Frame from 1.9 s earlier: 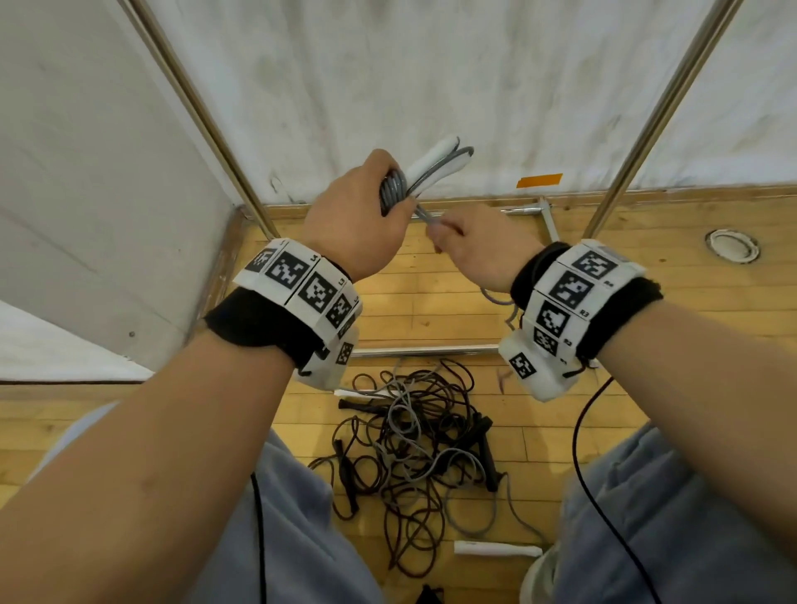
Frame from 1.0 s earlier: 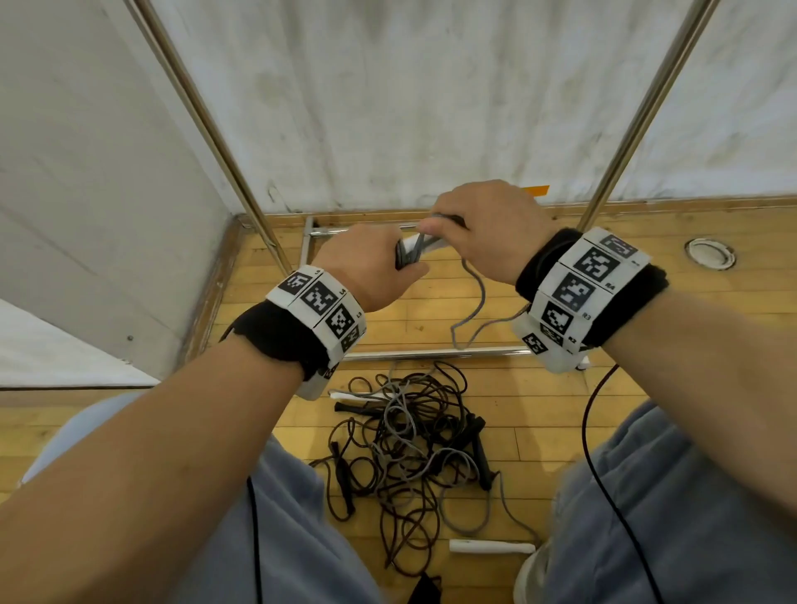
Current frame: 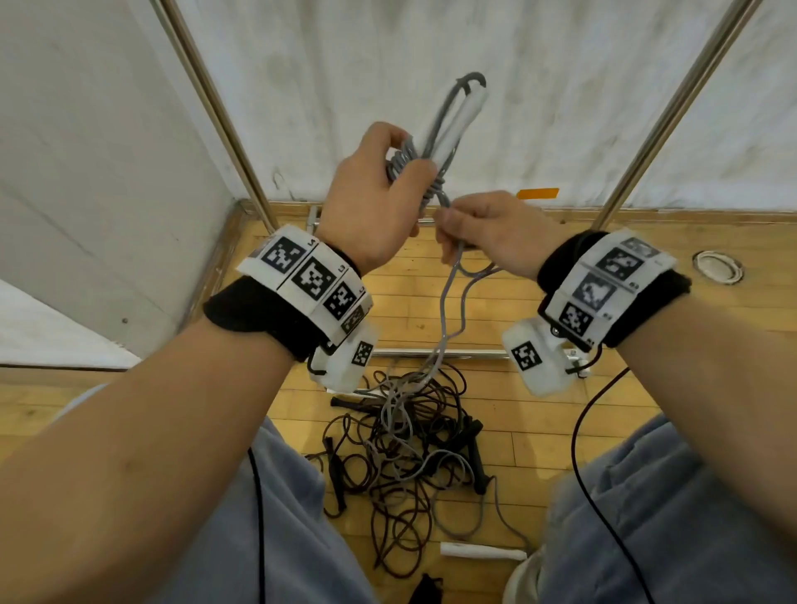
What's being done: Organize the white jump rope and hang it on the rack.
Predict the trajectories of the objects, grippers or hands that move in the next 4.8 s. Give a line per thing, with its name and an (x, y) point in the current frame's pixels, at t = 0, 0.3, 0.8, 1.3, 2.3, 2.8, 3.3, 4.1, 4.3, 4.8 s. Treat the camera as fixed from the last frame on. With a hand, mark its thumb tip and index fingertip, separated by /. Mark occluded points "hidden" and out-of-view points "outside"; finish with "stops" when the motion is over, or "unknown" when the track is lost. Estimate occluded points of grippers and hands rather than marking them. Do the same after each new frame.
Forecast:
gray jump rope with white handles: (426, 168) (394, 156) (420, 207) (406, 190) (452, 262) (460, 253) (435, 194) (387, 179) (415, 202) (400, 185)
left hand: (425, 159)/(418, 157) (393, 151)/(382, 164) (426, 180)/(433, 211) (409, 167)/(408, 180) (445, 277)/(431, 271) (471, 262)/(447, 268) (441, 178)/(430, 194) (390, 152)/(384, 173) (421, 168)/(417, 194) (412, 147)/(411, 171)
right hand: (430, 213)/(439, 245) (448, 250)/(445, 235) (410, 241)/(419, 223) (417, 221)/(430, 247) (455, 211)/(464, 232) (457, 203)/(482, 237) (442, 205)/(431, 221) (477, 218)/(469, 188) (419, 249)/(403, 206) (451, 208)/(426, 212)

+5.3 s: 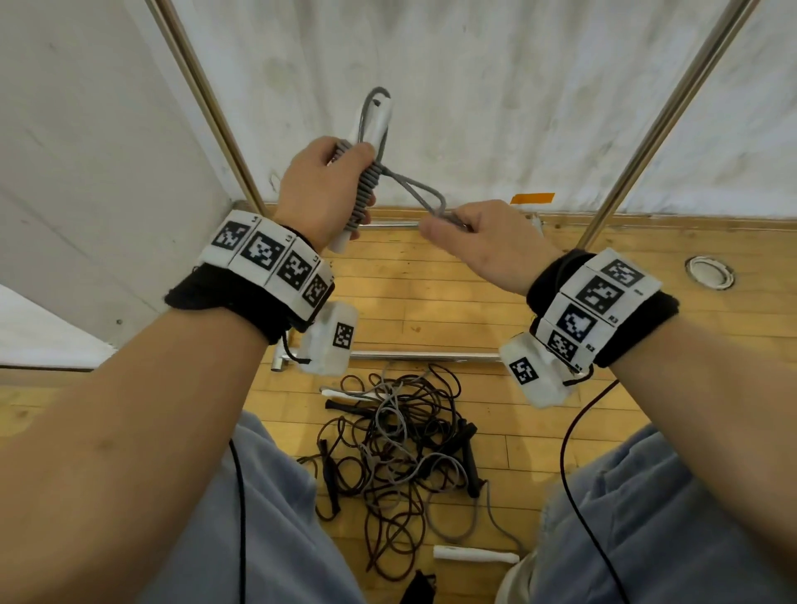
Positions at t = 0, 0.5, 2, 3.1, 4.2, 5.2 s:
gray jump rope with white handles: (369, 174) (355, 188) (395, 174) (413, 241) (434, 218) (433, 270)
left hand: (372, 143)/(371, 164) (361, 182)/(347, 195) (415, 170)/(395, 182) (416, 250)/(417, 234) (458, 225)/(449, 224) (443, 281)/(438, 272)
right hand: (417, 220)/(459, 255) (433, 219)/(481, 257) (433, 210)/(440, 253) (434, 233)/(452, 253) (459, 205)/(453, 224) (443, 246)/(455, 261)

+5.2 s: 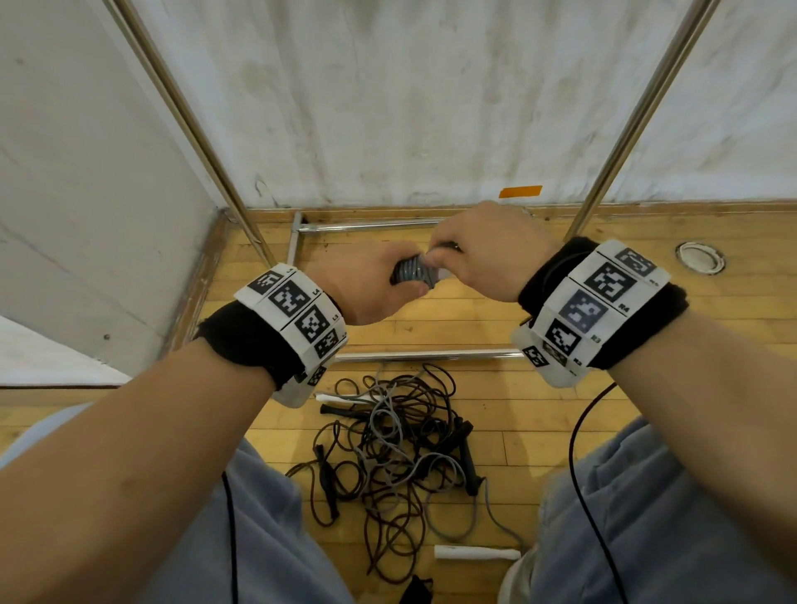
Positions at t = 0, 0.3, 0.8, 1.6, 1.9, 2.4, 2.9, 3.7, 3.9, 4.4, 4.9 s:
gray jump rope with white handles: (415, 270) (418, 259) (416, 217) (404, 205) (397, 232) (397, 208) (409, 222) (394, 243) (396, 241) (394, 234) (393, 206)
left hand: (426, 281)/(420, 272) (447, 263)/(435, 253) (442, 226)/(438, 231) (424, 208)/(411, 183) (434, 212)/(399, 211) (428, 200)/(405, 204) (434, 208)/(425, 184) (418, 182)/(414, 188) (415, 189)/(419, 189) (410, 180)/(412, 194) (408, 184)/(410, 188)
right hand: (422, 245)/(436, 260) (411, 230)/(435, 238) (433, 179)/(436, 216) (439, 220)/(445, 240) (439, 215)/(431, 236) (424, 223)/(421, 238) (442, 208)/(423, 197) (430, 203)/(411, 178) (433, 200)/(411, 177) (417, 217)/(406, 205) (414, 209)/(407, 213)

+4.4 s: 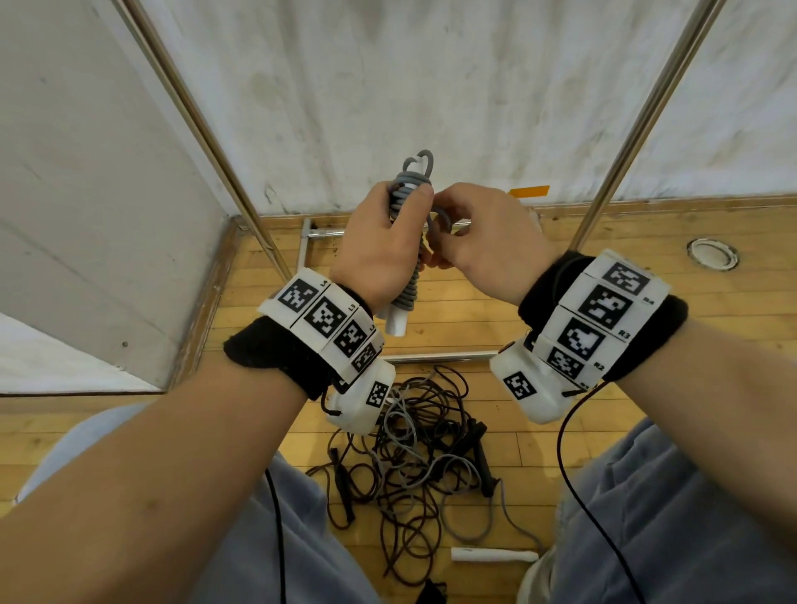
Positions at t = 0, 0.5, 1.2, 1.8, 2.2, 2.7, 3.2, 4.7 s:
gray jump rope with white handles: (408, 237) (408, 209) (400, 238) (408, 254) (405, 255) (408, 260) (413, 257) (403, 215)
left hand: (424, 184)/(426, 197) (423, 187)/(423, 191) (439, 202)/(426, 199) (435, 195)/(435, 204) (434, 197)/(435, 203) (424, 165)/(442, 226) (433, 187)/(442, 224) (434, 199)/(412, 202)
right hand: (431, 220)/(419, 208) (428, 212)/(421, 216) (440, 196)/(433, 184) (437, 194)/(438, 191) (420, 211)/(434, 194) (434, 226)/(440, 215) (438, 221)/(453, 218) (437, 213)/(416, 222)

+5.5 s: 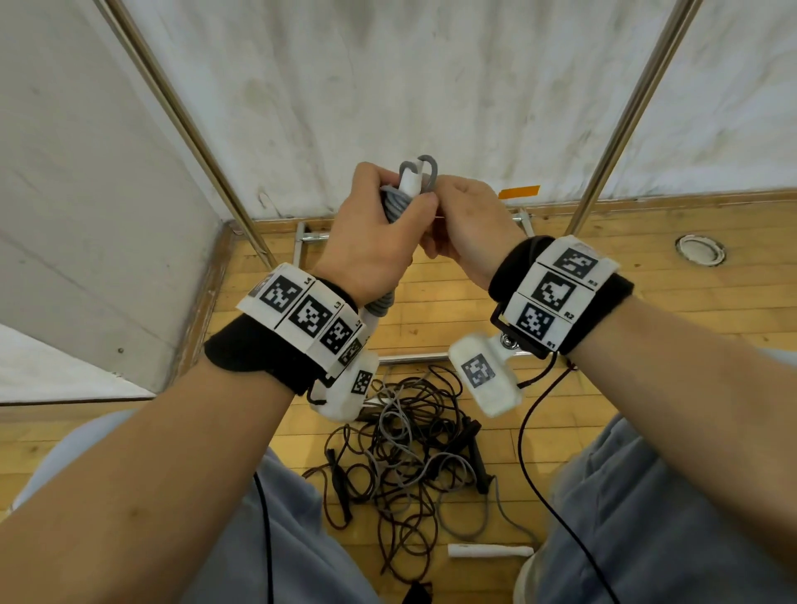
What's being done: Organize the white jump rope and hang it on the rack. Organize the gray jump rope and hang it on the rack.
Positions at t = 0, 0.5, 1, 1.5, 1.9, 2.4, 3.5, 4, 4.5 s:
gray jump rope with white handles: (398, 209) (422, 213) (430, 257) (420, 245) (416, 262) (378, 181) hidden outside outside
left hand: (427, 188)/(401, 189) (459, 181)/(433, 191) (457, 178)/(441, 218) (457, 214)/(427, 211) (453, 203)/(440, 218) (368, 114)/(388, 86) unknown
right hand: (423, 185)/(414, 213) (445, 171)/(459, 199) (449, 166)/(447, 195) (448, 148)/(439, 184) (463, 132)/(455, 171) (394, 38)/(383, 45) unknown

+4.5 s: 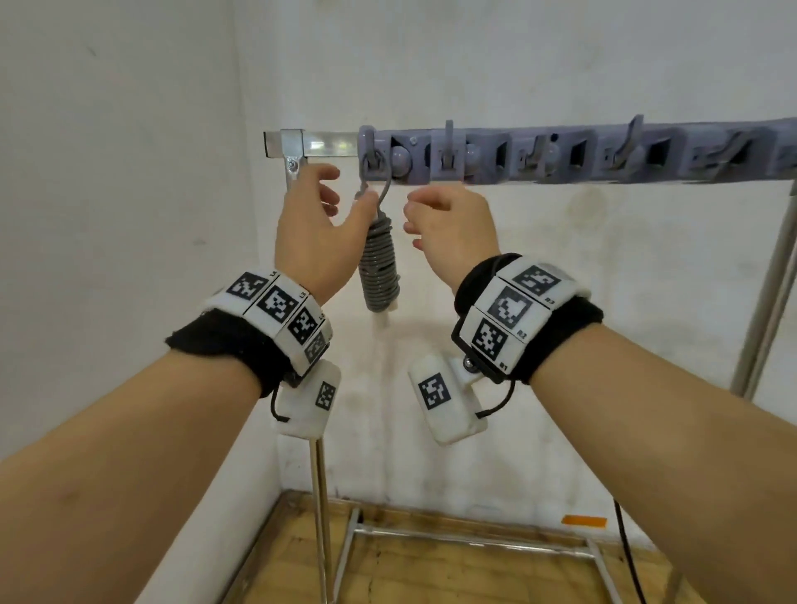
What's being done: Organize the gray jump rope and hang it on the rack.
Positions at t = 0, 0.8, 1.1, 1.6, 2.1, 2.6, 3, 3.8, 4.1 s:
left hand: (370, 189)/(340, 172) outside outside outside outside (460, 594)/outside (457, 531)/(466, 553) (454, 513)/(457, 530) outside
right hand: (406, 204)/(399, 200) outside outside outside (469, 599)/outside (486, 536)/(489, 514) outside outside (495, 603)/outside

